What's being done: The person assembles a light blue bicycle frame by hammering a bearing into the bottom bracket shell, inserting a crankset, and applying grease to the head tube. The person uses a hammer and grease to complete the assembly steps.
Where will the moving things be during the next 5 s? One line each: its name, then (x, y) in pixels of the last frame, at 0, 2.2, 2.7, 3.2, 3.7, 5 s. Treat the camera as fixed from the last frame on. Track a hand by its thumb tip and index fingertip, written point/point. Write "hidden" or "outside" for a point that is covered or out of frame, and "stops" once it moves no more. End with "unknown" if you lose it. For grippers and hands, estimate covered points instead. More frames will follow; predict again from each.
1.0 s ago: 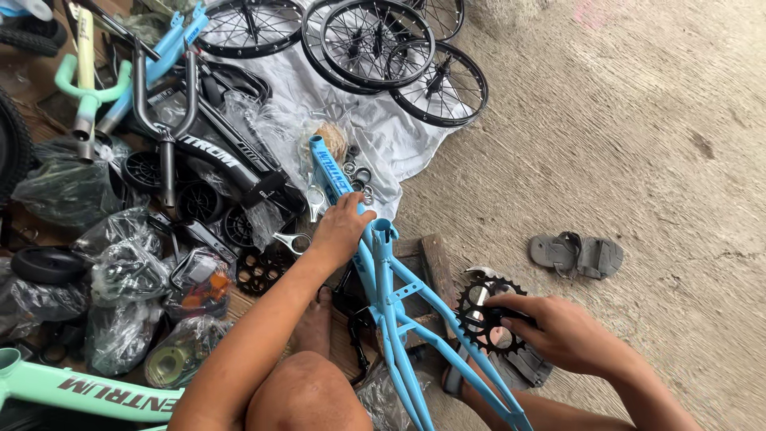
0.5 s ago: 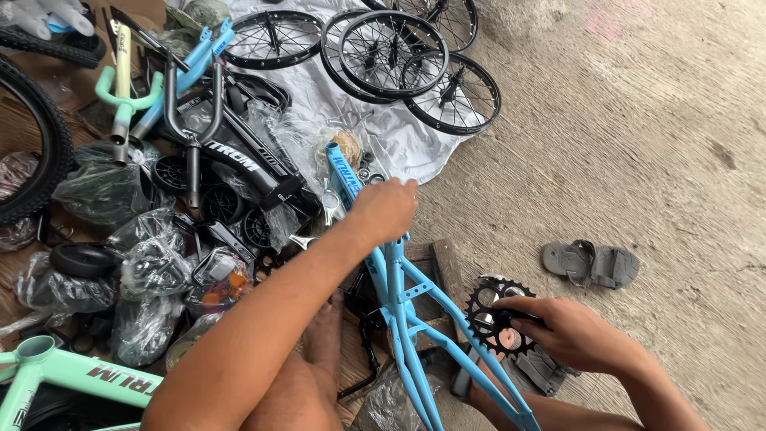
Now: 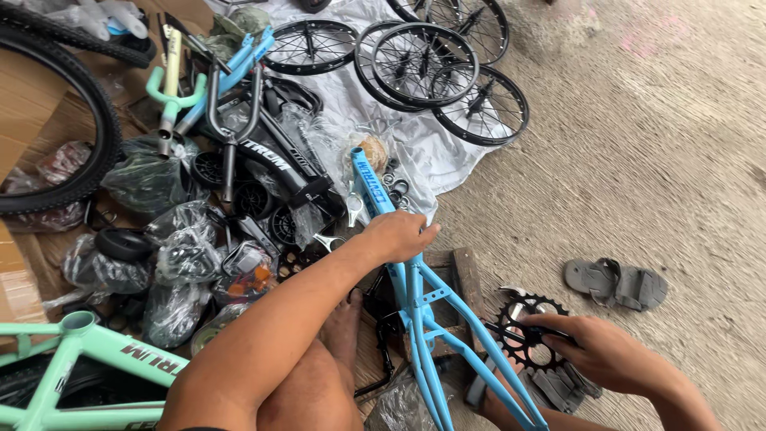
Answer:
light blue bicycle frame: (410, 275) (363, 232) (363, 232) (363, 232) (363, 232) (405, 241)
black crankset with chainring: (534, 332) (401, 202) (282, 267) (431, 223) (597, 173) (554, 288)
left hand: (437, 228)/(419, 233) outside/(100, 425) outside outside (421, 425)/(405, 386) (419, 184)/(407, 160)
right hand: (542, 345)/(521, 322) (383, 235)/(359, 220) (260, 250)/(233, 233) unknown

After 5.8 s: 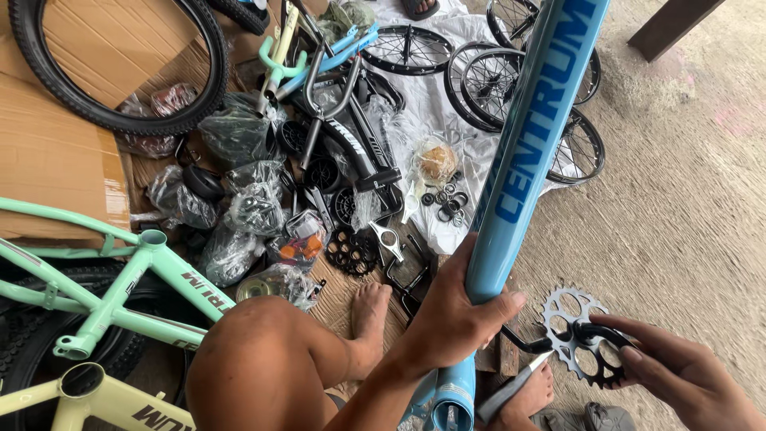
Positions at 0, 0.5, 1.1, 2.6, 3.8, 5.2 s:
light blue bicycle frame: (481, 281) (441, 326) (475, 340) (440, 307) (465, 305) (463, 305)
black crankset with chainring: (583, 333) (595, 365) (585, 345) (547, 339) (491, 346) (552, 332)
left hand: (524, 298)/(512, 257) (485, 333)/(478, 286) (520, 383)/(515, 329) (478, 406)/(471, 342) (506, 393)/(495, 336) (501, 381)/(495, 332)
right hand: (625, 349)/(605, 326) (654, 390)/(622, 357) (639, 371)/(606, 337) (592, 367)/(564, 332) (500, 367)/(500, 347) (571, 349)/(565, 329)

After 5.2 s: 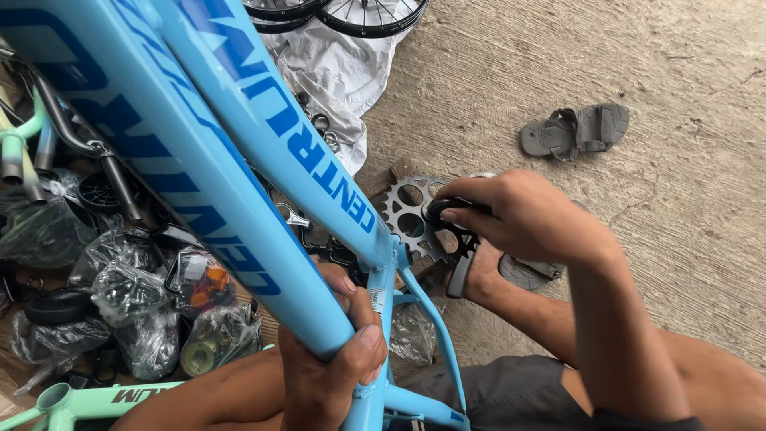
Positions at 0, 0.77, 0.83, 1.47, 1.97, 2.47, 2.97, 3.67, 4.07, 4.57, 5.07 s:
light blue bicycle frame: (317, 269) (301, 269) (302, 265) (351, 232) (359, 199) (333, 214) (345, 209) hidden hidden hidden hidden
black crankset with chainring: (429, 218) (441, 242) (449, 242) (465, 185) (459, 181) hidden hidden hidden hidden hidden hidden
left hand: (373, 333)/(346, 286) (358, 314)/(335, 269) (357, 314)/(333, 269) (380, 179)/(370, 167) (396, 150)/(389, 141) (354, 182)/(364, 169) (393, 223)/(385, 209) (276, 315)/(275, 292) (187, 387)/(175, 358) outside outside
right hand: (451, 223)/(440, 203) (484, 247)/(438, 224) (495, 241)/(446, 225) (471, 180)/(472, 187) (458, 187)/(462, 179) (395, 195)/(389, 169) (378, 146)/(394, 116) (315, 233)/(317, 202) (289, 245)/(283, 215) (210, 255)/(193, 225) outside

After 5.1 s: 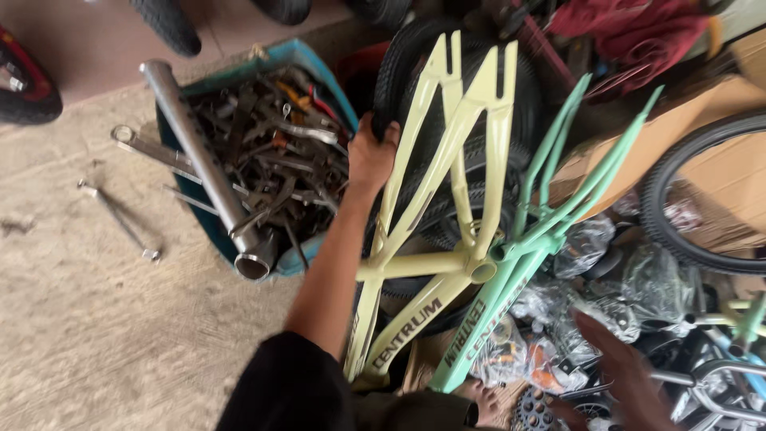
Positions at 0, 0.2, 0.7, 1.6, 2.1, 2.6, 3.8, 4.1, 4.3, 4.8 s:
pale yellow bicycle frame: (425, 263) (425, 263) (427, 258) (430, 265) (417, 254) (456, 257) stops
dark round tin lid: hidden hidden hidden hidden hidden hidden outside outside outside (488, 430)
left hand: (395, 126)/(369, 117) (414, 131)/(374, 118) (405, 154)/(393, 120) (390, 96)/(398, 61) (362, 36)/outside unknown
right hand: (547, 374)/(575, 311) (439, 288)/(444, 222) (419, 205)/(414, 170) (397, 269)/(396, 239) (371, 250)/(374, 223) outside outside outside outside outside

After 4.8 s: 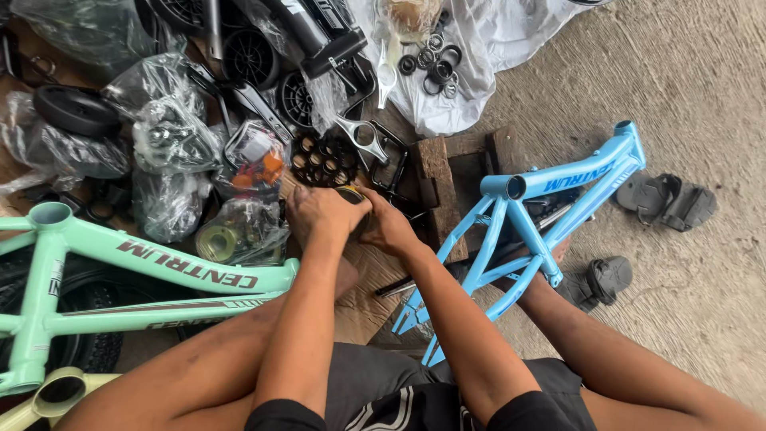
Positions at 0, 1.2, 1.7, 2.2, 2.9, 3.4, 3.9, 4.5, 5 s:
dark round tin lid: (347, 196) (321, 142) (325, 157) stops
left hand: (373, 198)/(318, 191) (312, 140)/(296, 127) (308, 171)/(306, 168) (315, 174)/(311, 167) (312, 174)/(310, 167) (308, 173)/(306, 166) (306, 165)/(306, 156) (478, 237)/(461, 234) (477, 253)/(469, 258)
right hand: (351, 241)/(357, 183) (376, 242)/(366, 203) (377, 227)/(347, 195) (371, 220)/(343, 194) (365, 231)/(353, 203) (367, 224)/(355, 205) (454, 224)/(433, 196) (536, 213)/(524, 187) (527, 213)/(518, 185)

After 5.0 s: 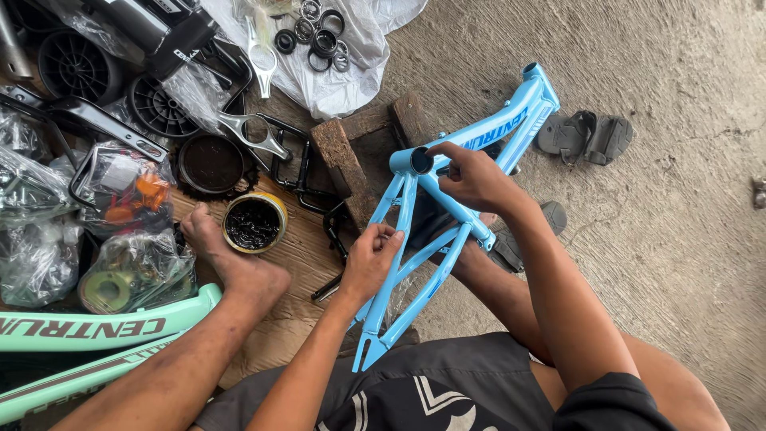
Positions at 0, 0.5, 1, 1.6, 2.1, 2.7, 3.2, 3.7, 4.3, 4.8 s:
left hand: (401, 234)/(397, 238) (402, 236)/(412, 247) (403, 235)/(412, 247) (405, 235)/(413, 247) (405, 236)/(412, 245) (407, 235)/(414, 241) (412, 238)/(416, 255) (413, 237)/(419, 248) stops
right hand: (444, 181)/(429, 152) (457, 182)/(435, 151) (454, 183)/(435, 150) (452, 189)/(438, 155) (448, 174)/(443, 143) (348, 225)/(321, 185) (295, 232)/(259, 200) (278, 249)/(257, 208) (299, 218)/(275, 199) (424, 215)/(384, 183)

